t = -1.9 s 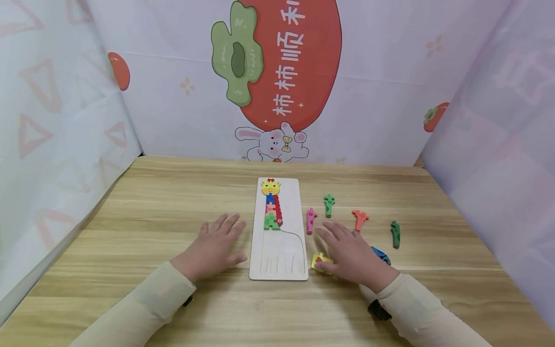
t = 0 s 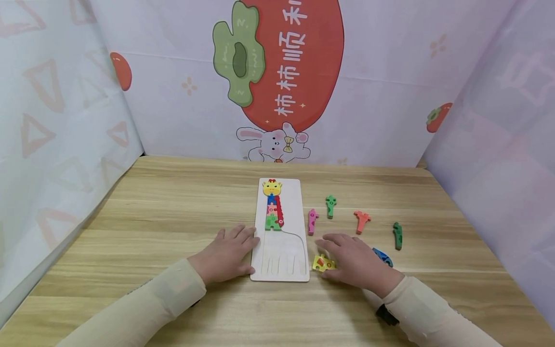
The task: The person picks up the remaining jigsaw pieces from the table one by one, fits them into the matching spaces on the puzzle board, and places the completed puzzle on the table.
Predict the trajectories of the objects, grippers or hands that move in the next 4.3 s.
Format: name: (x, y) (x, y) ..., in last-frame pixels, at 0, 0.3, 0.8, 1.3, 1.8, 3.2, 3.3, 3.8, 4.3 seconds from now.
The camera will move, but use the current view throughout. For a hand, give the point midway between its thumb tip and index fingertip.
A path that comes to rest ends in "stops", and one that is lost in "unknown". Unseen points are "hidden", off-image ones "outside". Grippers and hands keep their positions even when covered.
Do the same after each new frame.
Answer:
right hand: (319, 261) (319, 263) (319, 264) (320, 268) (322, 270) (324, 273) (323, 273) (322, 270) (321, 264)

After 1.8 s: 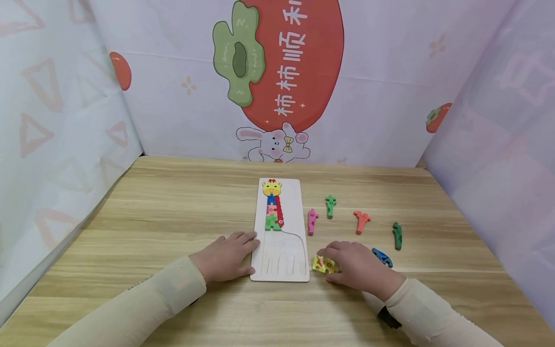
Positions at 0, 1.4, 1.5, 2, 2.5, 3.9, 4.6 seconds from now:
yellow rectangular jigsaw piece: (325, 264) (326, 264) (326, 264) (324, 262) (323, 255) (316, 242) (308, 241)
right hand: (323, 270) (324, 273) (323, 273) (323, 270) (321, 264) (316, 252) (306, 252)

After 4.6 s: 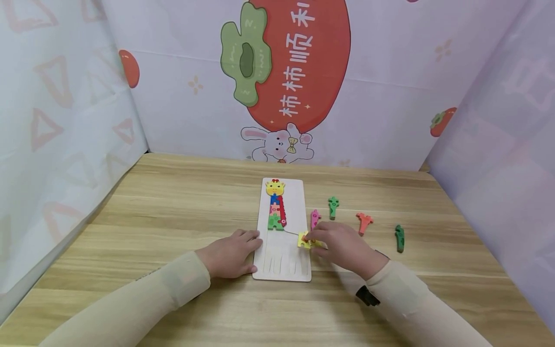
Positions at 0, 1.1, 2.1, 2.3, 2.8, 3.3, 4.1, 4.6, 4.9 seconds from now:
yellow rectangular jigsaw piece: (310, 241) (303, 237) (295, 234) (295, 233) (294, 234) (291, 233) (287, 233) stops
right hand: (308, 251) (301, 246) (294, 243) (292, 243) (291, 243) (288, 242) (285, 242) stops

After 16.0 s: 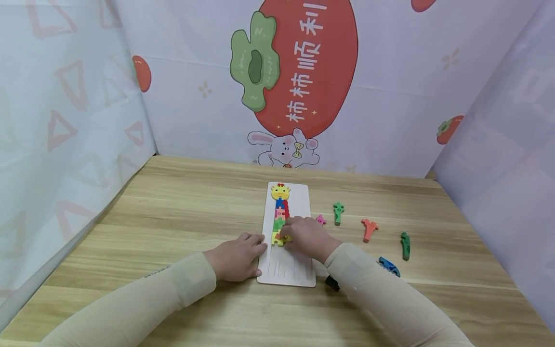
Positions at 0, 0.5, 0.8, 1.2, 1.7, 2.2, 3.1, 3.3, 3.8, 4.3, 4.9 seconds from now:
right hand: (281, 246) (281, 247) (281, 247) (281, 247) (280, 248) (278, 244) (278, 238) (279, 238) (285, 240) (294, 240) (304, 242)

